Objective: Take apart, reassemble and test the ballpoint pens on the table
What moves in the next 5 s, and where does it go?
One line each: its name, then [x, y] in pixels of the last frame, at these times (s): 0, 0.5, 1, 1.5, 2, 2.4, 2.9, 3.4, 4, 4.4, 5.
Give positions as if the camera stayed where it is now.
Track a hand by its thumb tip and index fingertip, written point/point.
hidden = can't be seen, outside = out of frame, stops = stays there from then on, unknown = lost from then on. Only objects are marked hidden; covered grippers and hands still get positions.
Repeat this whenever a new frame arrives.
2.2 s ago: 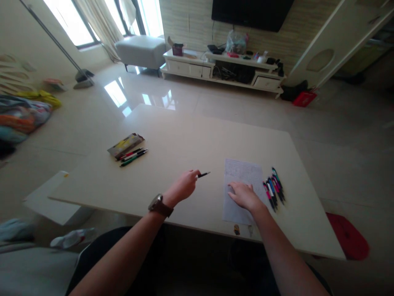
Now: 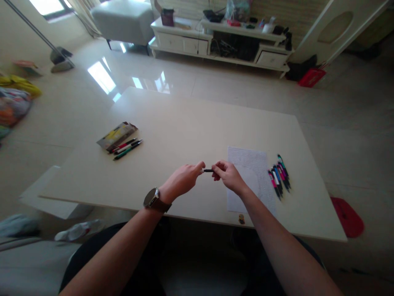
black pen grip section: [209, 170] [215, 166] [224, 163] [223, 164] [228, 163] [229, 163] [228, 165] [228, 166] [224, 168] [216, 174] [208, 174]
white pen barrel: [202, 170] [202, 169] [187, 170] hidden hidden hidden [187, 172] hidden hidden hidden hidden
thin pen ink refill: hidden [207, 169] [211, 168] [212, 169] [211, 168] [207, 167] [193, 172] [190, 165] [192, 167] [195, 165] [195, 165]
silver pen tip cone: [219, 164] [222, 164] [230, 160] [228, 162] hidden hidden hidden hidden hidden hidden hidden
left hand: [200, 173]/[204, 170] [203, 171]/[204, 168] [186, 171]/[188, 171] [204, 177]/[205, 170] [202, 174]/[202, 176] [198, 171]/[199, 173] [182, 173]/[183, 175] [179, 168]/[180, 169] [188, 173]/[188, 172] [199, 177]/[200, 175] [194, 173]/[194, 172]
right hand: [212, 166]/[213, 169] [209, 165]/[207, 166] [217, 161]/[218, 163] [214, 163]/[214, 166] [232, 156]/[227, 158] [219, 160]/[220, 164] [219, 162]/[220, 163] [220, 163]/[220, 164] [215, 166]/[216, 167] [204, 175]/[206, 177] [210, 167]/[206, 173]

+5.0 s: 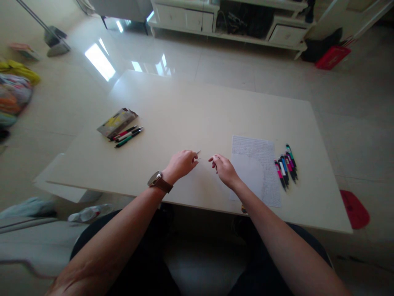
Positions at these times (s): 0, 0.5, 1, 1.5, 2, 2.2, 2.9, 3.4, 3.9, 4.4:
black pen grip section: [211, 163] [205, 163] [208, 162] [209, 159] [209, 159] [207, 158] [198, 162] stops
silver pen tip cone: hidden hidden [214, 162] [216, 157] [215, 159] [214, 158] [217, 157] [213, 158] [206, 156] [204, 156]
left hand: [196, 162]/[196, 161] [207, 167]/[207, 167] [205, 165]/[206, 165] [206, 162]/[205, 162] [201, 160]/[202, 165] [201, 158]/[200, 164] [196, 164]/[192, 167] [197, 167]/[193, 165] [195, 168]/[194, 164] [197, 164]/[193, 167]
right hand: [213, 156]/[209, 163] [209, 159]/[211, 161] [212, 159]/[213, 164] [215, 154]/[216, 159] [213, 155]/[215, 166] [211, 158]/[213, 158] [216, 155]/[218, 156] [214, 160]/[212, 159] [208, 172]/[207, 156] [206, 172]/[204, 156]

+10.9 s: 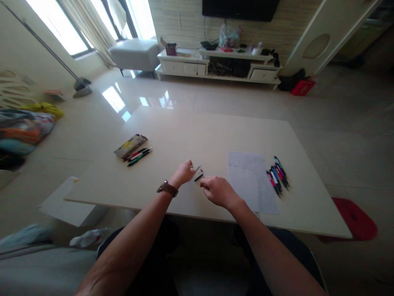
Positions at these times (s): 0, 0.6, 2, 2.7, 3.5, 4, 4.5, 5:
thin pen ink refill: [197, 169] [202, 164] [200, 162] [205, 163] [212, 161] [214, 162] [207, 170] [205, 166]
small pen spring: hidden hidden hidden hidden [220, 160] [221, 159] [215, 166] [209, 172]
left hand: [192, 170]/[192, 167] [199, 169]/[196, 174] [197, 169]/[198, 166] [205, 170]/[203, 173] [211, 165]/[211, 171] [211, 166]/[212, 171] [211, 172]/[210, 174] [202, 175]/[202, 173]
right hand: [206, 188]/[203, 190] [206, 172]/[205, 173] [213, 169]/[211, 165] [215, 168]/[215, 171] [220, 157]/[223, 156] [221, 157]/[223, 156] [212, 168]/[213, 162] [217, 169]/[216, 166]

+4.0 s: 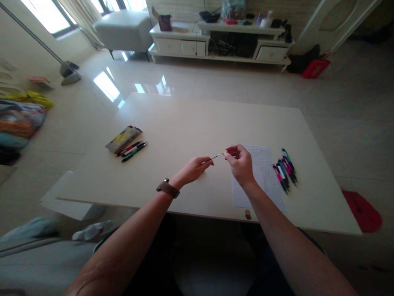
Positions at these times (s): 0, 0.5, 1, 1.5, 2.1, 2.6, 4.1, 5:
black pen grip section: [202, 173] [202, 173] [202, 173] [202, 173] [202, 173] [202, 173] [202, 173] [219, 155]
thin pen ink refill: [215, 157] [208, 165] [206, 160] [202, 159] [207, 161] [209, 161] [205, 159] [209, 159]
small pen spring: [223, 154] [216, 161] [210, 167] [210, 169] [218, 158] [217, 159] hidden hidden
left hand: [213, 162]/[214, 167] [212, 169]/[212, 170] [203, 170]/[202, 168] [200, 170]/[199, 168] [202, 168]/[203, 167] [205, 168]/[205, 167] [205, 171]/[204, 172] [206, 170]/[206, 168]
right hand: [224, 153]/[226, 151] [214, 164]/[215, 158] [219, 164]/[218, 161] [213, 170]/[208, 173] [217, 155]/[214, 153] [217, 156]/[221, 154] [211, 165]/[212, 167] [224, 150]/[224, 152]

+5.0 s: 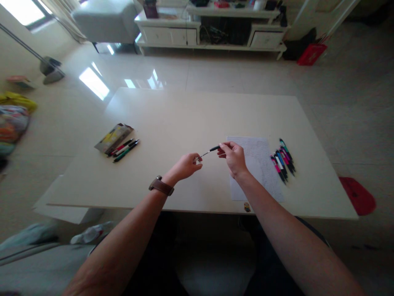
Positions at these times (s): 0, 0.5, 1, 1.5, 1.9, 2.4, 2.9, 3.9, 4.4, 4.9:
black pen grip section: [214, 149] [203, 159] [206, 152] [199, 147] [198, 148] [200, 148] [200, 151] [204, 157] stops
white pen barrel: [198, 160] [196, 162] [194, 157] [192, 151] hidden hidden hidden hidden [198, 157] hidden
silver pen tip cone: [199, 161] [199, 161] [199, 161] [199, 160] [201, 163] [206, 160] [212, 151] [210, 157] [212, 155] [209, 156]
left hand: [202, 165]/[202, 163] [200, 166]/[201, 164] [202, 154]/[202, 160] [197, 152]/[198, 152] [195, 149]/[197, 153] [197, 152]/[198, 150] [198, 153]/[199, 156] [200, 158]/[200, 164] [203, 159]/[204, 157] [202, 157]/[202, 159]
right hand: [220, 143]/[220, 146] [206, 160]/[205, 157] [213, 150]/[211, 160] [201, 173]/[196, 162] [203, 171]/[199, 166] [207, 162]/[205, 162] [212, 150]/[211, 149] [209, 150]/[209, 163] [212, 147]/[212, 161] [208, 151]/[211, 161]

